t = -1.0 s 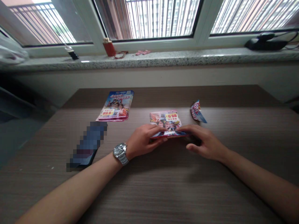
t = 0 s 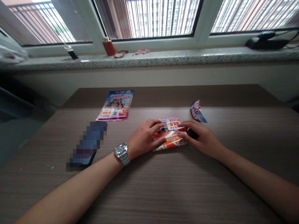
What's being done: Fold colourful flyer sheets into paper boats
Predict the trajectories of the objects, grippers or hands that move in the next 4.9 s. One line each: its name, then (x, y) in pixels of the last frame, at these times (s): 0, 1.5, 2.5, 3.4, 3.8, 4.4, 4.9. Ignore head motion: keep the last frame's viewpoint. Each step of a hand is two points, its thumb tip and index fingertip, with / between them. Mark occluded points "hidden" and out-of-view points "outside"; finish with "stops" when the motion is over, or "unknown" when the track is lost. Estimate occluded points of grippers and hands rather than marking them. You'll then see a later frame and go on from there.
left hand: (165, 139)/(167, 127) (165, 138)/(162, 123) (164, 136)/(163, 128) (162, 131)/(165, 127) stops
right hand: (182, 136)/(178, 128) (179, 136)/(175, 124) (179, 134)/(179, 128) (183, 129)/(181, 127) (182, 129)/(181, 128) stops

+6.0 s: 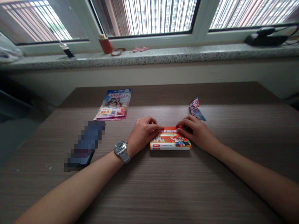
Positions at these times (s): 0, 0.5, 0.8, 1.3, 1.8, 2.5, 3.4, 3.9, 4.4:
right hand: (179, 130)/(177, 129) (179, 130)/(177, 129) (179, 130)/(177, 129) (182, 125)/(179, 126) (176, 143)/(166, 138) (174, 148)/(166, 138) (173, 151)/(167, 138) stops

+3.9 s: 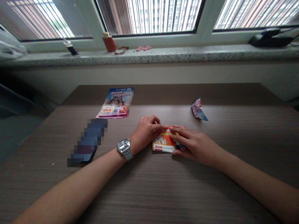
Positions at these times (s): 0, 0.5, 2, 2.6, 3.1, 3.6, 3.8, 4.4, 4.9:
colourful flyer sheet: (171, 139) (172, 138) (168, 126) (167, 133) (167, 139) stops
left hand: (163, 130)/(167, 128) (162, 131)/(167, 127) (171, 143)/(175, 133) (170, 143)/(173, 136) (171, 146)/(174, 134) (171, 146)/(175, 133) (171, 146)/(175, 133) (170, 143)/(177, 138) (170, 143)/(177, 138)
right hand: (175, 151)/(170, 137) (176, 151)/(170, 137) (180, 140)/(173, 131) (182, 137)/(174, 132) (182, 140)/(172, 135) (183, 136)/(175, 133) (183, 136)/(176, 133) (180, 134)/(177, 133) (179, 135)/(178, 132)

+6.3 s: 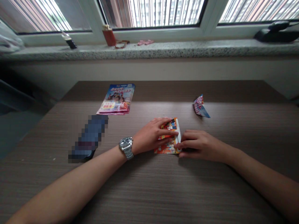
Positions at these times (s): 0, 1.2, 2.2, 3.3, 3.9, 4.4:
colourful flyer sheet: (168, 135) (168, 135) (171, 122) stops
left hand: (171, 140)/(177, 134) (171, 140)/(178, 134) (169, 134)/(175, 130) (167, 130)/(171, 125) stops
right hand: (181, 156)/(177, 151) (184, 154)/(176, 147) (187, 139)/(182, 127) (186, 132)/(183, 131) stops

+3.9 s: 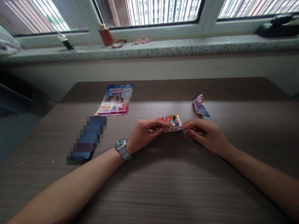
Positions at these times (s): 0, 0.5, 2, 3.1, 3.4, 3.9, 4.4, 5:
left hand: (166, 130)/(169, 127) (166, 129)/(168, 127) (166, 140)/(168, 139) (166, 139)/(173, 135) stops

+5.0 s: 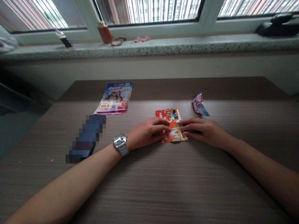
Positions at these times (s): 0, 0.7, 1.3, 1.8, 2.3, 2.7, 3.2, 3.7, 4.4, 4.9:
left hand: (165, 136)/(172, 132) (165, 137)/(173, 131) (165, 137)/(174, 130) (165, 137)/(174, 131) (165, 137)/(174, 131) (164, 136)/(173, 130) (178, 155)/(186, 139) (181, 162)/(187, 143) (183, 163)/(188, 144) (183, 164)/(189, 143)
right hand: (186, 133)/(179, 132) (186, 131)/(182, 133) (188, 136)/(181, 132) (188, 134)/(183, 131) (188, 139)/(182, 134) (188, 137)/(182, 128) (186, 134)/(181, 128) (184, 130)/(183, 130) (184, 125)/(183, 127) (181, 114)/(181, 116)

